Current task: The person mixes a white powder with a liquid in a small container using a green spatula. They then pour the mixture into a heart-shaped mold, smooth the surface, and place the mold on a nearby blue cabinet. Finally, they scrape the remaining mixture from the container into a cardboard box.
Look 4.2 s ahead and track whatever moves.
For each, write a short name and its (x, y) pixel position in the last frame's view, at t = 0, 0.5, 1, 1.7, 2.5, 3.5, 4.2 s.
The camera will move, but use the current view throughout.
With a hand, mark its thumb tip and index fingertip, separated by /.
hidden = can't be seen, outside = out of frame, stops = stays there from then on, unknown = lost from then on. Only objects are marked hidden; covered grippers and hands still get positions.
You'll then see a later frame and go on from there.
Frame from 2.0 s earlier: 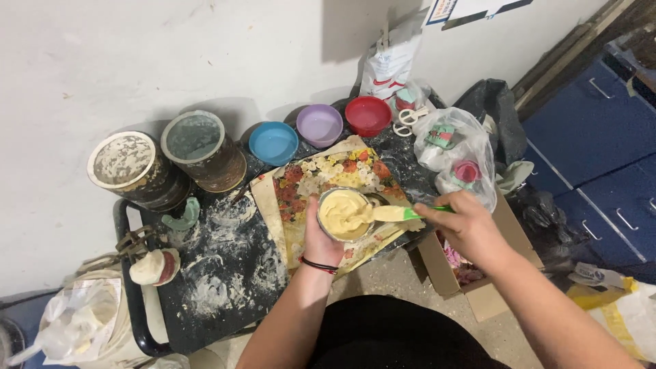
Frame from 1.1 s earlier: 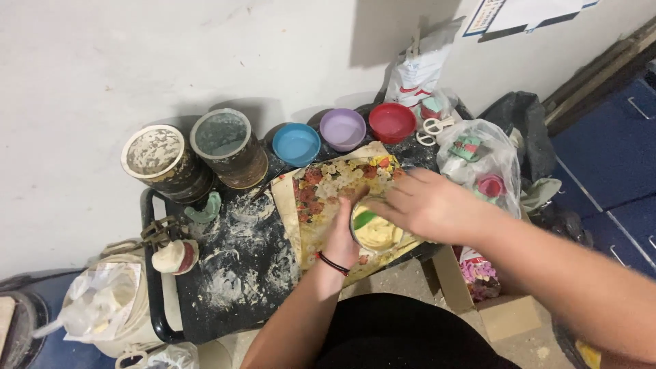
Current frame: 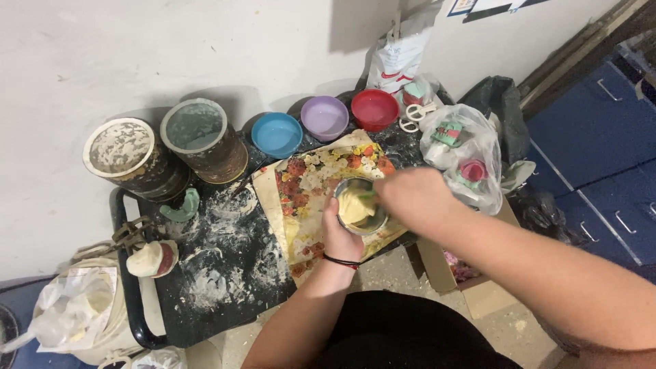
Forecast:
small gray mixing bowl: (360, 206) (354, 204) (363, 205) (356, 205) (361, 209) (349, 201) (326, 205)
green spatula: (369, 197) (369, 213) (391, 199) (397, 207) (379, 193) (374, 217) (393, 206)
left hand: (336, 195)/(341, 181) (328, 196)/(338, 184) (329, 193)/(352, 184) (325, 194)/(344, 185) (338, 197)/(336, 182) (318, 197)/(331, 182) (289, 203)/(308, 190)
right hand: (386, 204)/(391, 204) (392, 209)/(397, 220) (402, 205)/(392, 197) (412, 205)/(418, 221) (403, 201)/(403, 197) (381, 222)/(385, 232) (405, 212)/(405, 203)

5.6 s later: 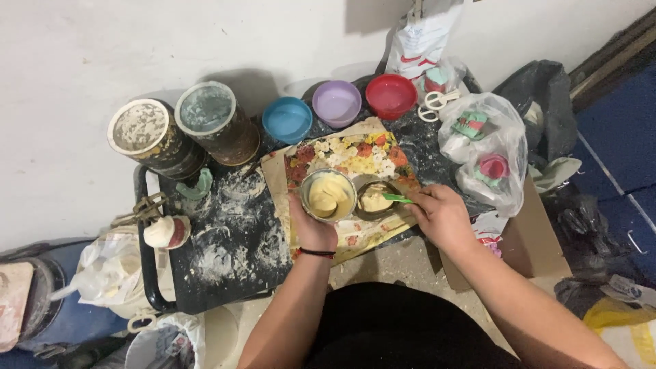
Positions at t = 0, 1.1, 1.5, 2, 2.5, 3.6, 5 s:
small gray mixing bowl: (328, 196) (359, 198) (350, 198) (318, 188) (318, 194) (352, 190) (376, 205)
green spatula: (398, 198) (373, 188) (370, 222) (403, 195) (396, 194) (383, 185) hidden
left hand: (288, 191)/(309, 177) (342, 186)/(341, 170) (332, 191)/(334, 172) (289, 184)/(298, 171) (282, 191)/(296, 174) (326, 168)/(341, 160) (352, 202)/(358, 176)
right hand: (407, 206)/(408, 196) (386, 195)/(383, 190) (372, 229)/(370, 222) (406, 198)/(405, 190) (413, 200)/(402, 193) (396, 194)/(389, 182) (396, 182)/(393, 174)

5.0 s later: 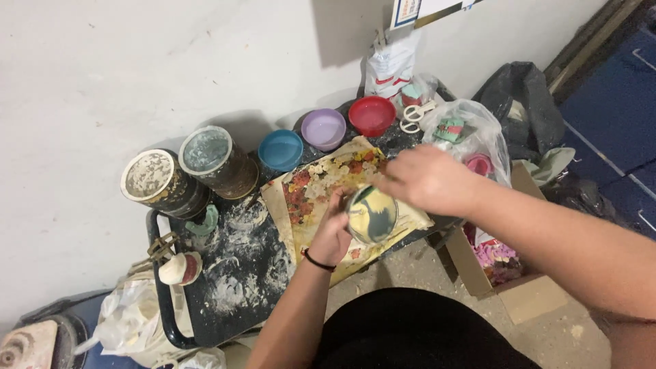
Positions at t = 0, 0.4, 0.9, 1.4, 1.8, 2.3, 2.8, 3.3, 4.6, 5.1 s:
small gray mixing bowl: (371, 214) (353, 199) (359, 203) (352, 203) (351, 197) (354, 198) (349, 204) (311, 206) (346, 200) (325, 216)
green spatula: hidden (368, 195) (367, 196) (363, 204) (352, 212) (362, 206) (361, 226) (387, 205) (370, 241) (390, 201)
left hand: (347, 215)/(351, 191) (334, 195)/(336, 172) (335, 191)/(344, 171) (330, 192)/(337, 175) (328, 190)/(332, 171) (336, 190)/(335, 171) (329, 202)/(334, 180) (279, 206)/(286, 192) (345, 215)/(333, 183) (306, 209)/(305, 199)
right hand: (385, 190)/(381, 183) (399, 204)/(389, 194) (389, 219)/(384, 198) (381, 221)/(381, 215) (379, 230)/(379, 223) (391, 221)/(382, 210) (371, 238)/(365, 231) (399, 208)/(393, 202) (388, 249)/(376, 248) (409, 212)/(402, 199)

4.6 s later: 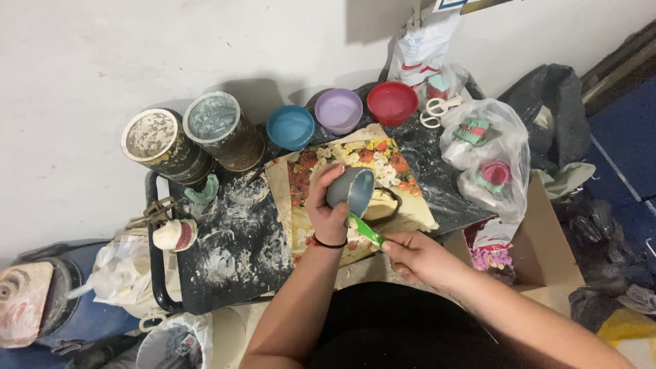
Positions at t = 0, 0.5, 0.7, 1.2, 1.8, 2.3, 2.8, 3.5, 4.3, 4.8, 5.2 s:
small gray mixing bowl: (351, 191) (327, 202) (327, 211) (257, 232) (240, 231) stops
green spatula: (369, 233) (395, 195) (351, 206) (284, 229) (232, 227) stops
left hand: (347, 207)/(340, 170) (308, 192)/(309, 180) (303, 197)/(313, 185) (230, 231)/(239, 219) (233, 250)/(237, 242) (336, 241)/(335, 233) (357, 212)/(349, 213) (360, 198)/(352, 198) stops
right hand: (386, 245)/(374, 241) (414, 210)/(408, 195) (373, 214)/(360, 203) (302, 239)/(296, 238) (246, 235)/(234, 219) (403, 195)/(419, 195) (392, 201)/(400, 197) (401, 197)/(405, 197) stops

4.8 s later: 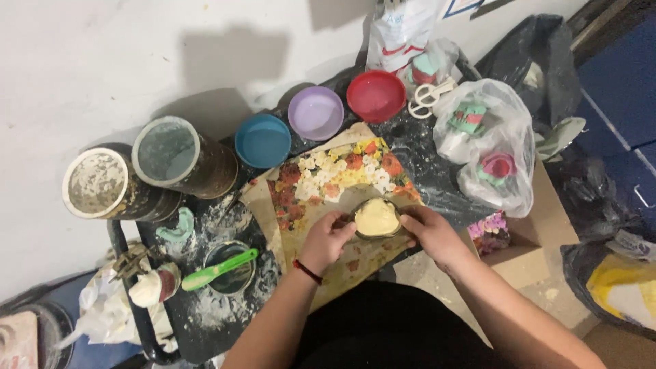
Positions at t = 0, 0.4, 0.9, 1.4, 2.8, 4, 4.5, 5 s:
left hand: (358, 223)/(342, 218) (357, 220)/(343, 215) (356, 226)/(344, 222) (353, 218)/(344, 216) (355, 220)/(344, 218) (355, 219)/(344, 215) (290, 273)/(269, 253) (263, 292)/(227, 235)
right hand: (400, 216)/(402, 212) (398, 215)/(400, 211) (398, 217)/(400, 212) (397, 211)/(398, 207) (399, 210)/(400, 207) (394, 206)/(398, 202) (344, 196)/(370, 193) (259, 290)/(244, 277)

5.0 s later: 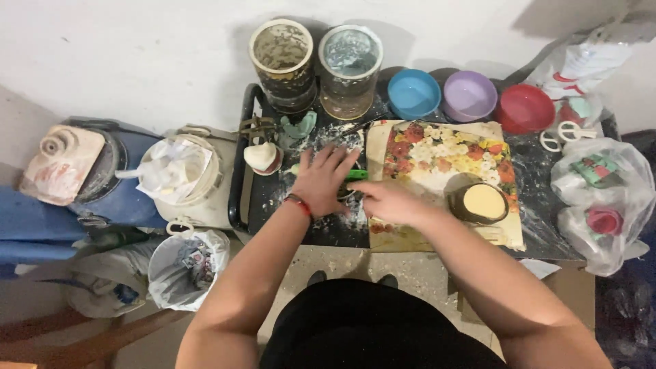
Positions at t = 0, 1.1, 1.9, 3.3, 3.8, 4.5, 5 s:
left hand: (346, 216)/(358, 148) (354, 196)/(361, 146) (352, 205)/(356, 145) (439, 197)/(432, 189) (455, 200)/(442, 195) stops
right hand: (363, 205)/(348, 191) (457, 237)/(452, 212) (400, 194)/(390, 177) (501, 210)/(494, 213) (494, 210)/(487, 209) (498, 215)/(489, 219) (506, 216)/(493, 216)

